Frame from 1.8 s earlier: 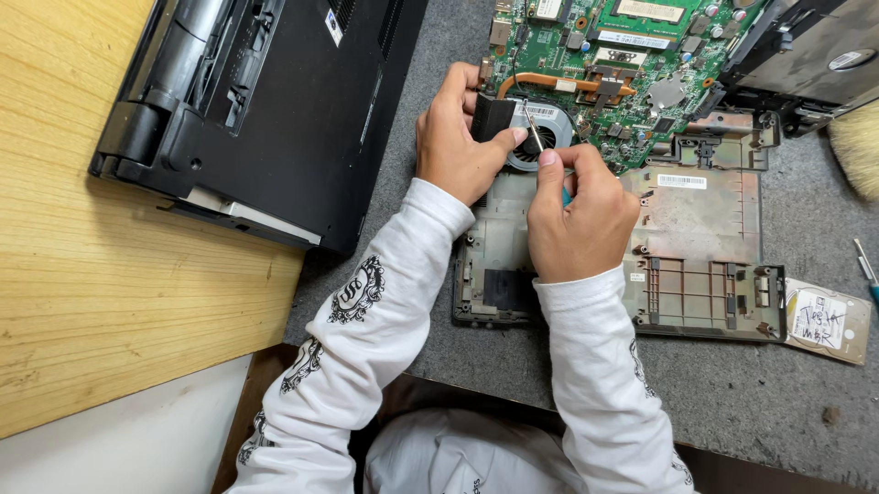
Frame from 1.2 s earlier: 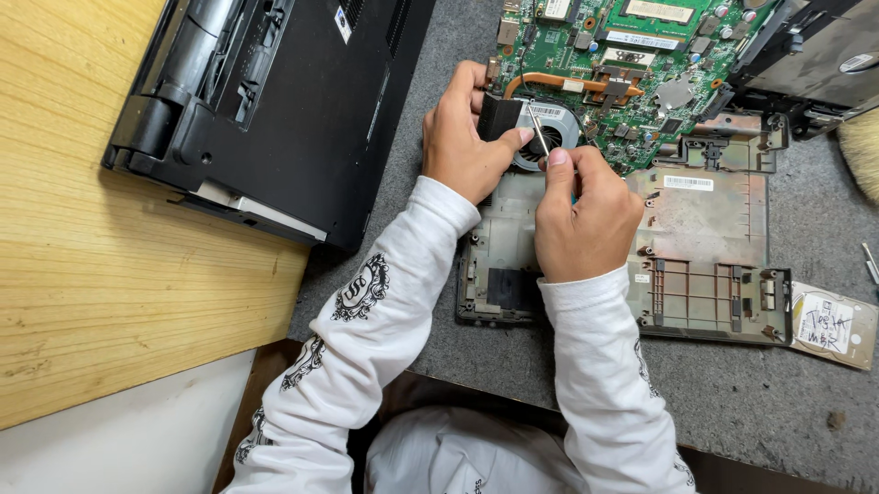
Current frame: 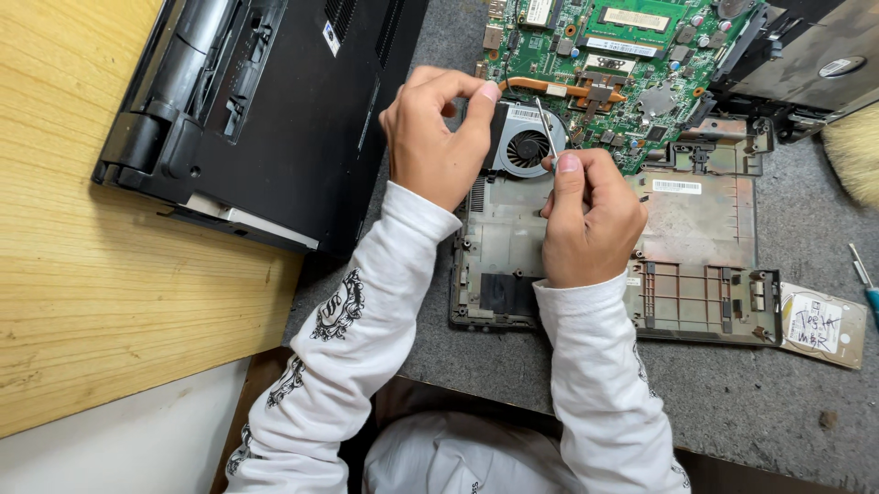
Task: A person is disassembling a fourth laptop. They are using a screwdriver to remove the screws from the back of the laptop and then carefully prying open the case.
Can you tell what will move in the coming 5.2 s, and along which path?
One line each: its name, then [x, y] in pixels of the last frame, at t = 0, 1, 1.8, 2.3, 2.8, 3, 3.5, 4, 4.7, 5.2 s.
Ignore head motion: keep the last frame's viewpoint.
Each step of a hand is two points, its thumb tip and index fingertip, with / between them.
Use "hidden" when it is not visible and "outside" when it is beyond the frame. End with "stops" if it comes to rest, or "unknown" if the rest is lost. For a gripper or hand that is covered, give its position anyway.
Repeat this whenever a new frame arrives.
left hand: [491, 88]/[489, 105] [515, 94]/[524, 115] [527, 98]/[522, 120] [523, 119]/[534, 113] [524, 115]/[546, 116] [527, 116]/[548, 119] [530, 120]/[549, 121] [530, 113]/[551, 96] [515, 131]/[497, 84] [515, 134]/[485, 101]
right hand: [572, 158]/[548, 170] [556, 166]/[537, 174] [558, 166]/[535, 176] [561, 175]/[555, 185] [572, 182]/[564, 181] [570, 180]/[564, 181] [569, 180]/[563, 184] [569, 177]/[556, 181] [549, 166]/[545, 185] [550, 166]/[547, 184]

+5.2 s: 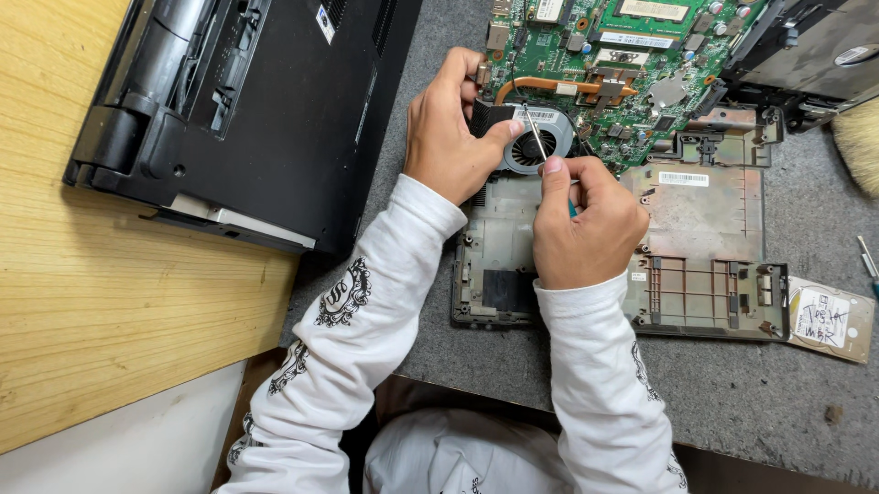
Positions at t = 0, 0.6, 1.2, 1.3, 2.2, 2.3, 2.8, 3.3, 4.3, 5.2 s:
teal-handled precision screwdriver: [549, 165] [550, 166] [548, 177] [550, 176] [547, 161] [553, 175] [546, 157] [561, 179] [552, 175] [558, 182]
green laptop motherboard with cooling fan: [604, 74] [606, 75] [604, 79] [604, 79] [607, 79] [606, 81] [609, 82] [614, 81] [618, 87] [621, 85]
left hand: [519, 126]/[487, 91] [520, 130]/[483, 96] [522, 141]/[474, 96] [521, 142]/[475, 98] [521, 141]/[476, 97] [520, 142]/[478, 97] [521, 147]/[481, 101] [527, 144]/[486, 98] [525, 143]/[482, 112] [526, 143]/[487, 116]
right hand: [556, 160]/[551, 178] [556, 162]/[553, 182] [540, 186]/[562, 182] [542, 181]/[563, 188] [558, 158]/[566, 201] [532, 157]/[559, 188] [553, 157]/[573, 182] [546, 173]/[574, 198] [564, 160]/[541, 205] [548, 172]/[570, 198]

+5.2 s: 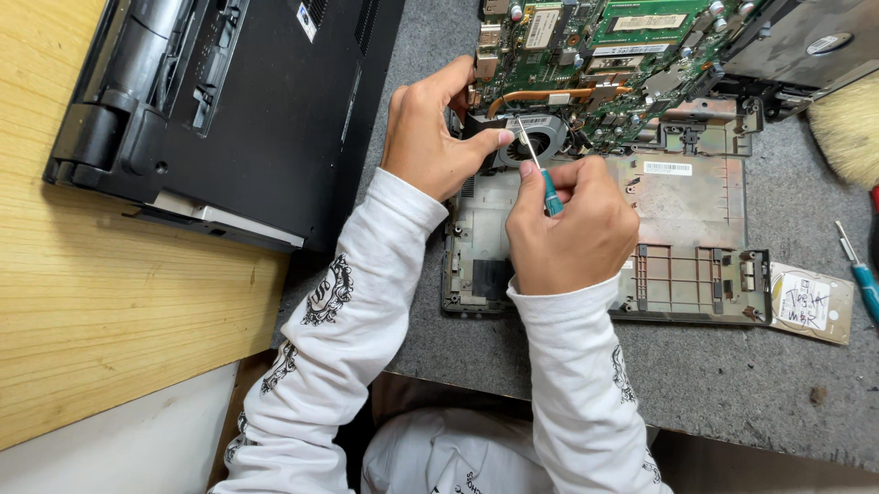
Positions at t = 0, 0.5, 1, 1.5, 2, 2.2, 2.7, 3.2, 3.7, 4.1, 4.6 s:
teal-handled precision screwdriver: [543, 174] [544, 179] [578, 180] [568, 180] [568, 182] [569, 185] [569, 188] [571, 190] [566, 196] [570, 200] [575, 202]
left hand: [509, 136]/[470, 110] [510, 139]/[474, 100] [490, 89]/[472, 51] [564, 151]/[559, 147] [557, 152]/[561, 155] [561, 148]/[564, 153] [567, 157]/[571, 153] [563, 158]/[562, 147] [549, 134]/[551, 134] [559, 147]/[553, 136] [547, 137]/[555, 138]
right hand: [532, 164]/[554, 189] [560, 148]/[527, 198] [567, 189]/[571, 190] [560, 187]/[561, 186] [562, 185]/[556, 178] [561, 187]/[558, 180] [567, 194]/[554, 188] [571, 196]/[556, 188] [564, 210]/[548, 203] [568, 211]/[555, 201] [572, 211]/[558, 204]

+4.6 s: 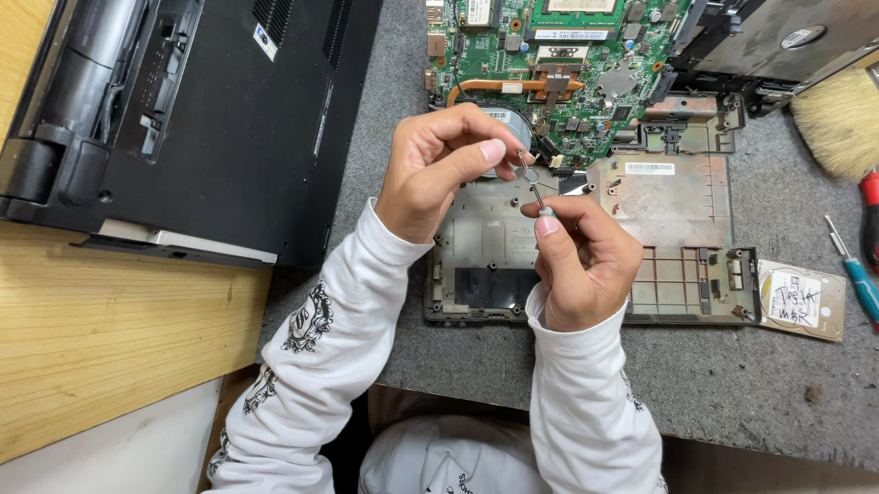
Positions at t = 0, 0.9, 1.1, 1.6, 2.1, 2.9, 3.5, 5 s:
teal-handled precision screwdriver: [545, 210] [544, 209] [544, 209] [544, 209] [544, 207] [539, 207] [510, 208] [497, 220]
left hand: [505, 148]/[515, 149] [512, 144]/[521, 129] [514, 142]/[523, 141] [515, 146]/[525, 144] [516, 145]/[532, 145] [464, 103]/[484, 109] [456, 131]/[447, 83] [465, 168]/[451, 101]
right hand: [542, 220]/[529, 212] [542, 217]/[530, 211] [541, 216]/[530, 210] [542, 216]/[530, 210] [547, 216]/[529, 210] [548, 210]/[518, 209] [511, 219]/[511, 211] [499, 225]/[500, 223]

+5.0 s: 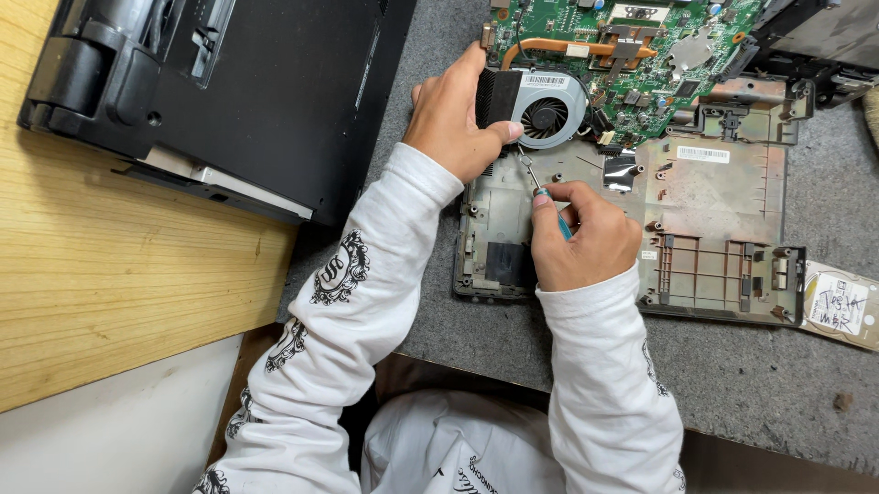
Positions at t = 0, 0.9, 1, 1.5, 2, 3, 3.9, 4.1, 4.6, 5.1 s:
teal-handled precision screwdriver: [541, 193] [539, 193] [538, 184] [550, 190] [576, 182] [573, 183] [578, 184] [577, 184] [574, 187] [554, 194]
left hand: [513, 134]/[507, 59] [519, 135]/[515, 62] [523, 137]/[513, 76] [520, 132]/[507, 70] [539, 95]/[552, 113] [565, 118]/[564, 126] [563, 116]/[566, 124] [562, 113]/[564, 124] [555, 113]/[568, 109] [526, 123]/[464, 19]
right hand: [544, 199]/[543, 197] [553, 191]/[534, 220] [549, 183]/[534, 211] [557, 190]/[549, 217] [592, 180]/[563, 199] [586, 184]/[561, 200] [593, 186]/[566, 202] [591, 186]/[566, 203] [591, 182]/[556, 206] [565, 193]/[546, 221]

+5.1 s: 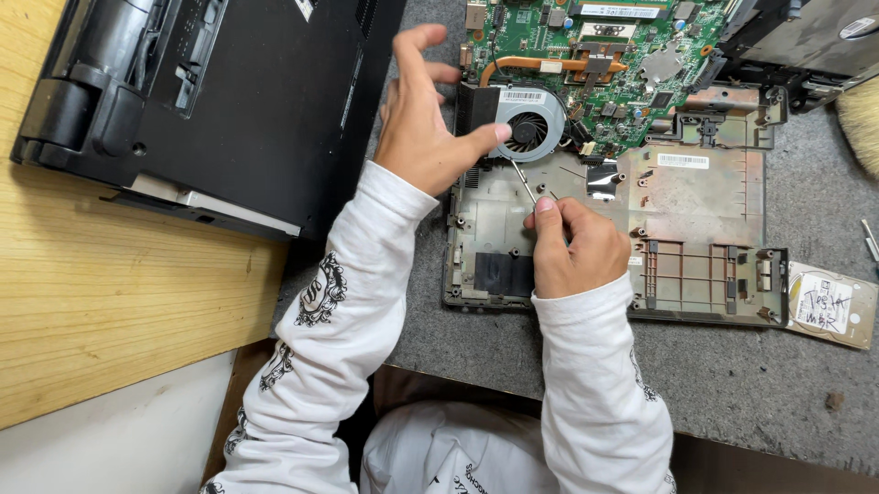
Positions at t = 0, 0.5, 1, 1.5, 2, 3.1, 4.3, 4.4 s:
teal-handled precision screwdriver: [536, 203] [526, 200] [525, 200] [531, 207] [544, 197] [550, 191] [532, 204] [532, 203]
left hand: [504, 136]/[440, 39] [498, 147]/[465, 104] [499, 149]/[470, 103] [501, 152]/[488, 92] [497, 99]/[479, 125] [527, 119]/[531, 137] [507, 137]/[456, 59] [503, 153]/[463, 89]
right hand: [546, 202]/[529, 230] [536, 200]/[525, 228] [534, 197]/[524, 228] [524, 208]/[545, 226] [535, 198]/[552, 217] [547, 196]/[557, 212] [531, 206]/[543, 228] [531, 204]/[543, 226]

